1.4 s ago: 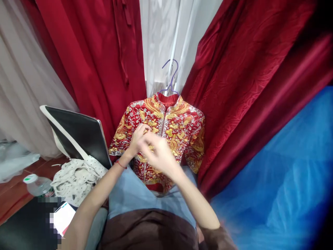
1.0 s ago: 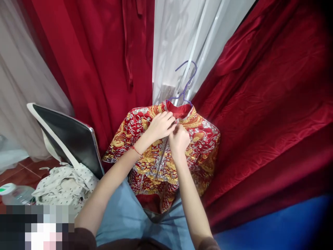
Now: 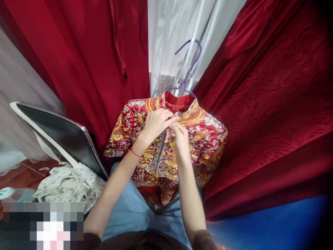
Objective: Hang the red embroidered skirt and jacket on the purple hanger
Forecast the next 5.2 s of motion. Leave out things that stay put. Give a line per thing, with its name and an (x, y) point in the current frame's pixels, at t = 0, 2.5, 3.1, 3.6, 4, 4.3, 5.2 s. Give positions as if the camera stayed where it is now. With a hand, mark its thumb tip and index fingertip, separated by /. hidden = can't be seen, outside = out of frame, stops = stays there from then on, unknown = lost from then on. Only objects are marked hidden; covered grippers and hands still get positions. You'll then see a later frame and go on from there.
red embroidered jacket: (165, 142) (192, 152) (191, 153) (196, 156) (205, 155) (247, 182) (133, 166)
red embroidered skirt: (156, 185) (156, 185) (156, 185) (156, 185) (154, 143) (162, 145) (175, 171)
left hand: (178, 116)/(170, 122) (135, 105)/(133, 102) (130, 98)/(130, 95) (132, 96)/(131, 103) (125, 96)/(121, 102) (128, 96)/(120, 99) (113, 214)/(107, 154)
right hand: (170, 124)/(168, 131) (194, 120)/(202, 122) (196, 117)/(206, 124) (204, 122)/(210, 127) (224, 127)/(233, 139) (332, 192)/(312, 205) (137, 175)/(133, 145)

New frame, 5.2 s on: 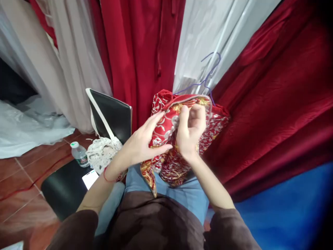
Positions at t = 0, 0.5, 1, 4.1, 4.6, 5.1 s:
red embroidered jacket: (165, 132) (151, 134) (140, 115) (116, 109) (107, 111) (113, 112)
right hand: (188, 109)/(183, 102) (167, 96)/(164, 96) (142, 86)/(144, 90) (118, 131)/(113, 132) (119, 121)/(108, 105) (134, 121)/(128, 109)

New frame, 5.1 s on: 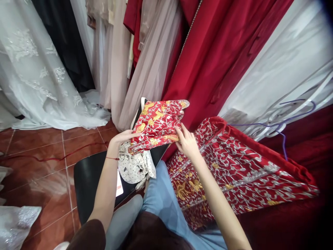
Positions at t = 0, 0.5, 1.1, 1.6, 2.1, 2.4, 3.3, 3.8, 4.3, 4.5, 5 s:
red embroidered jacket: (158, 124) (163, 129) (160, 98) (157, 121) (156, 120) (158, 121) stops
red embroidered skirt: (234, 174) (234, 174) (234, 174) (234, 174) (234, 174) (234, 174) (250, 169) (251, 171) (240, 163) (238, 173) (250, 165)
left hand: (141, 132)/(142, 134) (145, 131)/(144, 131) (136, 87)/(135, 91) (146, 139)/(146, 134) (153, 129)/(148, 117) (159, 128)/(155, 119) (220, 132)/(215, 128) (221, 133)/(221, 133) (197, 131)/(197, 134) (189, 138)/(189, 140) (229, 124)/(225, 132)

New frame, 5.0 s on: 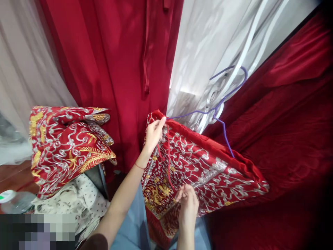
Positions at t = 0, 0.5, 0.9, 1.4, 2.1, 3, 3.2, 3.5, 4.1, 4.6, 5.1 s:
red embroidered skirt: (193, 170) (191, 172) (191, 180) (186, 182) (188, 173) (192, 181) (191, 180) (190, 179) (187, 177) (182, 184) (182, 182)
left hand: (164, 119)/(166, 128) (168, 117)/(166, 122) (163, 128)/(159, 131) (148, 150)/(151, 154) (144, 135)/(147, 128) (166, 138)/(157, 142) (170, 156)/(159, 143) (169, 140)/(156, 144) (169, 138)/(157, 141) (161, 136)/(156, 136) (148, 131)/(156, 131)
right hand: (187, 185)/(182, 189) (187, 186)/(182, 190) (178, 178)/(173, 183) (149, 160)/(150, 158) (190, 185)/(185, 187) (161, 152)/(162, 159) (162, 156)/(162, 161) (163, 149)/(163, 158) (153, 179)/(154, 188) (185, 174)/(183, 175) (257, 161)/(251, 151)

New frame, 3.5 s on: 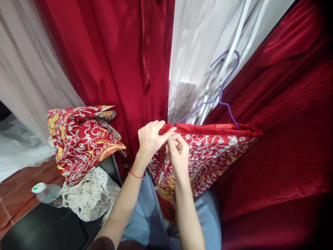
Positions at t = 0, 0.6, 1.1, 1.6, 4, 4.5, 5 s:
red embroidered skirt: (195, 160) (193, 161) (189, 166) (188, 165) (163, 163) (140, 149) (87, 134)
left hand: (174, 127)/(162, 132) (173, 126)/(162, 130) (165, 125)/(161, 125) (153, 122)/(160, 121) (162, 89)/(164, 90) (74, 172)/(84, 163) (73, 239)/(54, 236)
right hand: (168, 135)/(170, 143) (162, 165)/(163, 174) (191, 157)/(189, 158) (257, 139)/(252, 131) unknown

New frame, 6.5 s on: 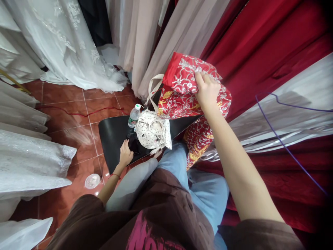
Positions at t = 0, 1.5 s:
left hand: (132, 151)/(129, 141) (208, 44)/(200, 58)
right hand: (198, 83)/(193, 74) (213, 81)/(211, 68)

